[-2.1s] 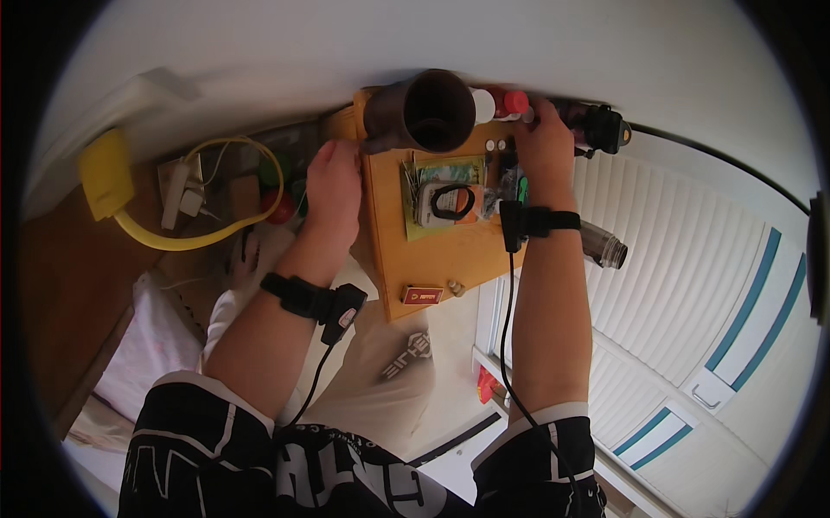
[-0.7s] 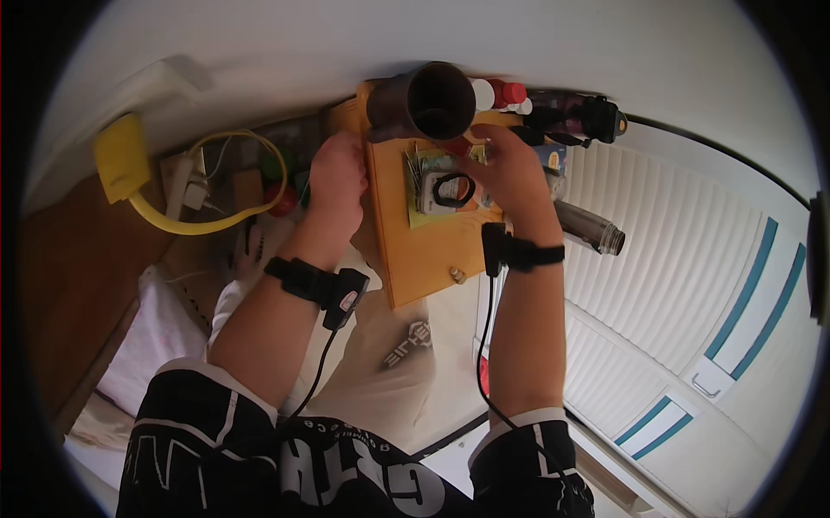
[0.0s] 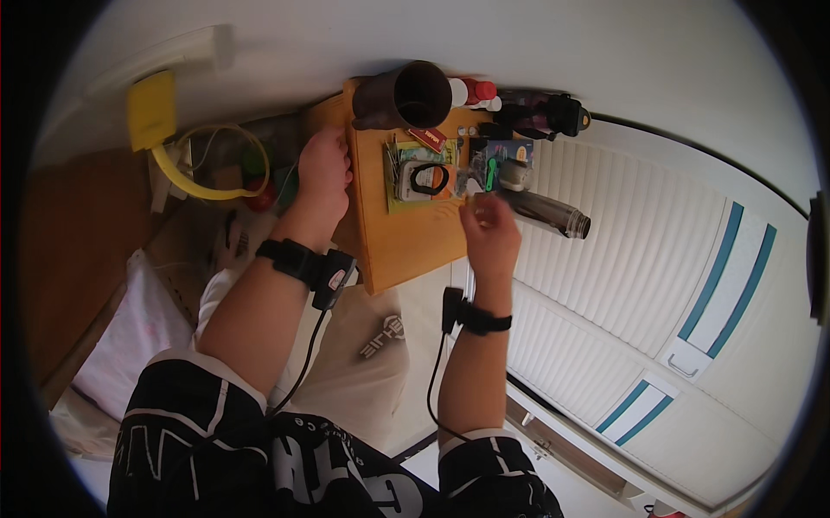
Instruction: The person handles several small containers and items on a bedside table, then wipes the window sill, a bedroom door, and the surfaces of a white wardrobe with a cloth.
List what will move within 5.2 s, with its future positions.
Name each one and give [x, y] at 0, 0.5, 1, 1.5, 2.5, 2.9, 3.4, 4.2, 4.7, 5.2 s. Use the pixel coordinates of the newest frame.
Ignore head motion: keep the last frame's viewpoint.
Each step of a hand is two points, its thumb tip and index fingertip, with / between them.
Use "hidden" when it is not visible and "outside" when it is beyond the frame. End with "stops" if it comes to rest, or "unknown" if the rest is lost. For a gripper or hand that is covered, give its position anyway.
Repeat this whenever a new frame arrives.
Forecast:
tiny glass vial: [467, 201] [459, 134] stops
large white pill bottle: [455, 92] [455, 92] [461, 88] [501, 129] [413, 234] stops
red-capped bottle: [479, 92] [479, 92] [479, 92] [479, 92] [477, 91] [475, 223] [444, 228] stops
small white bottle: [492, 104] [492, 104] [492, 104] [492, 104] [492, 104] [492, 104] [492, 104] [495, 229] [454, 218] [454, 218]
left hand: [339, 127]/[334, 145] [338, 128]/[333, 143] [343, 125]/[334, 142] [341, 126]/[332, 143] [351, 133]/[352, 143] [364, 157]/[351, 173] [358, 161]/[349, 182] [362, 159]/[358, 179] stops
right hand: [462, 208]/[473, 204] [464, 144]/[469, 136] [457, 113]/[467, 94] [507, 153]/[532, 144] [486, 89]/[502, 84] [485, 234]/[500, 220] [471, 218]/[489, 196] [489, 237]/[505, 221] [479, 225]/[488, 200] [503, 125]/[507, 115]

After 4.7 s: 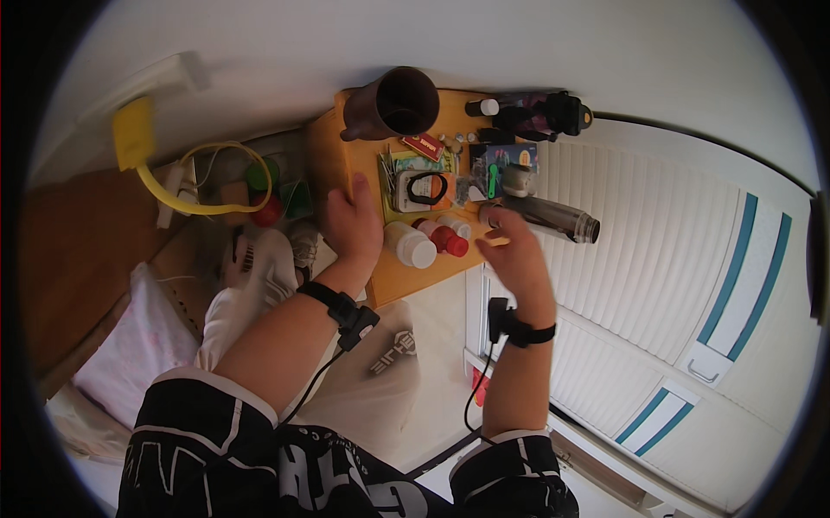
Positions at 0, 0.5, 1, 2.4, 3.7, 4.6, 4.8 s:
small flat red box: [423, 145] [423, 145] [423, 145] [415, 132] [410, 279] stops
tiny glass vial: [450, 142] [450, 142] hidden hidden hidden [389, 363] [375, 354]
small dark bottle with white cap: [482, 107] [482, 107] [462, 121] [479, 220] stops
left hand: [361, 176]/[356, 199] [359, 177]/[359, 199] [355, 176]/[356, 196] [405, 125]/[408, 119] [446, 132]/[456, 120] [367, 357]/[383, 350] [365, 352]/[378, 339]
right hand: [483, 235]/[490, 208] [502, 130]/[506, 119] [467, 132]/[474, 117] [392, 322]/[402, 310] [315, 347]/[318, 336] [375, 365]/[393, 352] [365, 354]/[374, 341]

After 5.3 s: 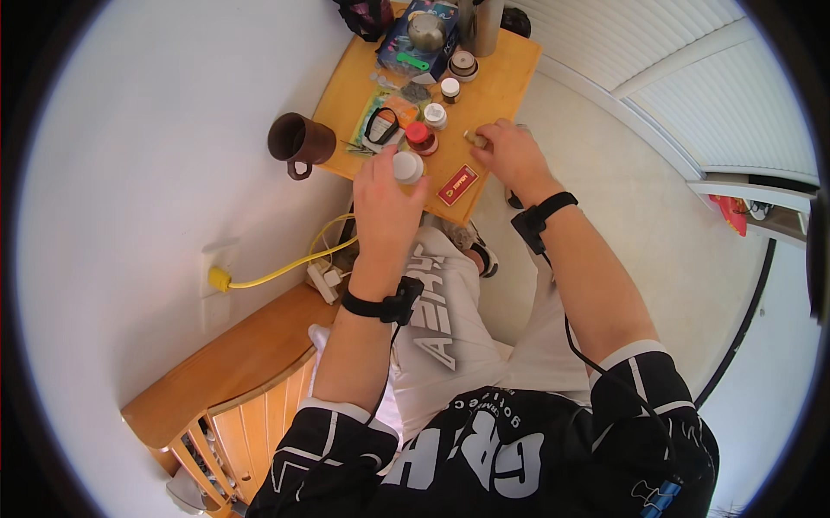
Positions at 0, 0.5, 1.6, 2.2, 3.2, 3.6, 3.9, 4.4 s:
large white pill bottle: [407, 168] [315, 107] [304, 107] stops
small white bottle: [434, 117] [434, 117] [434, 117] [403, 77] [332, 70] stops
small dark bottle with white cap: [450, 91] [450, 91] [450, 91] [450, 91] [449, 89] [359, 53] [349, 56] [349, 56]
left hand: [420, 174]/[395, 152] [316, 118]/[303, 88] [360, 179]/[367, 186] [355, 172]/[378, 170] [350, 173]/[376, 167] stops
right hand: [478, 150]/[484, 137] [478, 99]/[488, 95] [350, 74]/[344, 57] [411, 80]/[408, 59] [456, 87]/[450, 69] [367, 53]/[359, 38] [380, 53]/[369, 38] [471, 179]/[452, 160]

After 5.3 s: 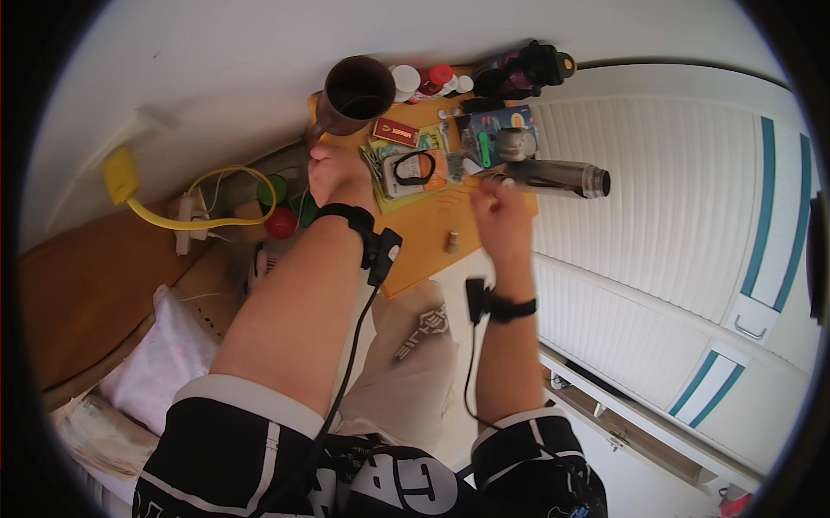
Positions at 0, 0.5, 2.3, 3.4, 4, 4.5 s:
tiny glass vial: [453, 241] [450, 158] hidden hidden hidden hidden
white cleaning cloth: hidden hidden outside [610, 390] [586, 479] outside
right hand: [465, 194]/[476, 184] [453, 172]/[468, 166] [467, 481]/[447, 484] [466, 514]/[455, 513] [528, 510]/[519, 511] outside

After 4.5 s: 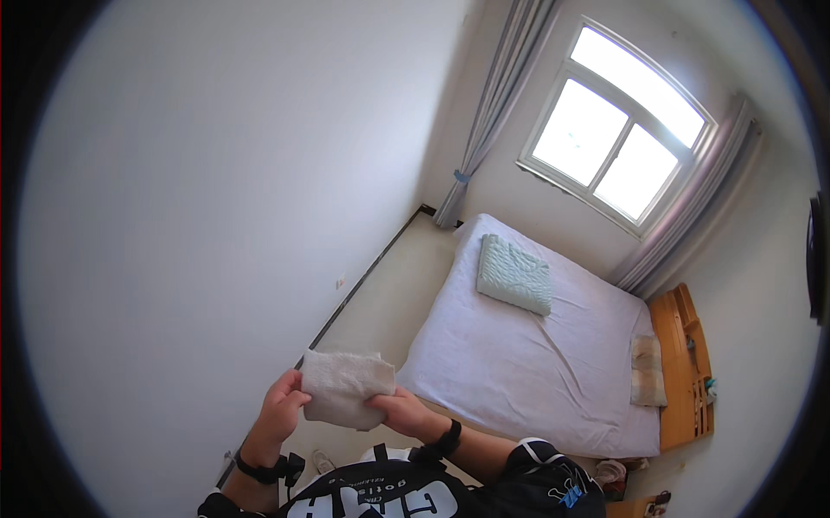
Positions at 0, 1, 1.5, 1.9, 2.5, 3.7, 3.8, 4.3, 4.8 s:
white cleaning cloth: [346, 388] [439, 220] [495, 261] [492, 260] [497, 179] [522, 164] [531, 167] [579, 195] [546, 177]
left hand: [304, 396]/[313, 381] [366, 152]/[364, 152] [460, 128]/[458, 127] [483, 126]/[482, 124] [512, 130]/[515, 129] [531, 141]/[530, 140] [537, 156]/[536, 154] [531, 182]/[526, 182] [529, 185]/[529, 185]
right hand: [367, 403]/[352, 386] [446, 221]/[437, 223] [496, 276]/[494, 275] [499, 274]/[492, 272] [496, 191]/[494, 194] [519, 171]/[518, 174] [528, 175]/[528, 177] [576, 204]/[576, 207] [541, 185]/[545, 188]

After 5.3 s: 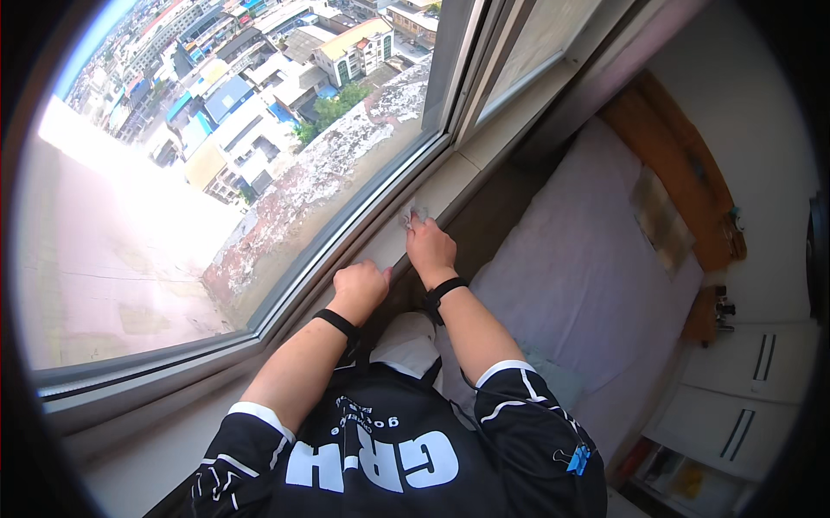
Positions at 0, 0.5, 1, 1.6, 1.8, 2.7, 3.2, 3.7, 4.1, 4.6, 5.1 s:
white cleaning cloth: [414, 218] [510, 121] [494, 142] [479, 151] [530, 103] [531, 105] [441, 199] [490, 150] [518, 114] [419, 210] [429, 205]
left hand: [387, 275]/[368, 279] [394, 272]/[370, 289] [399, 272]/[376, 287] [439, 208]/[432, 210] [445, 204]/[436, 204] [455, 213]/[435, 205] [422, 237]/[415, 239] [426, 238]/[420, 239] [431, 227]/[420, 235] [443, 235]/[435, 244] [376, 268]/[341, 297]
right hand: [412, 231]/[415, 219] [509, 123]/[511, 125] [494, 144]/[494, 149] [482, 157]/[481, 157] [532, 107]/[530, 110] [533, 115]/[533, 103] [439, 216]/[437, 195] [495, 156]/[495, 146] [524, 123]/[521, 122] [438, 207]/[415, 212] [443, 200]/[421, 210]

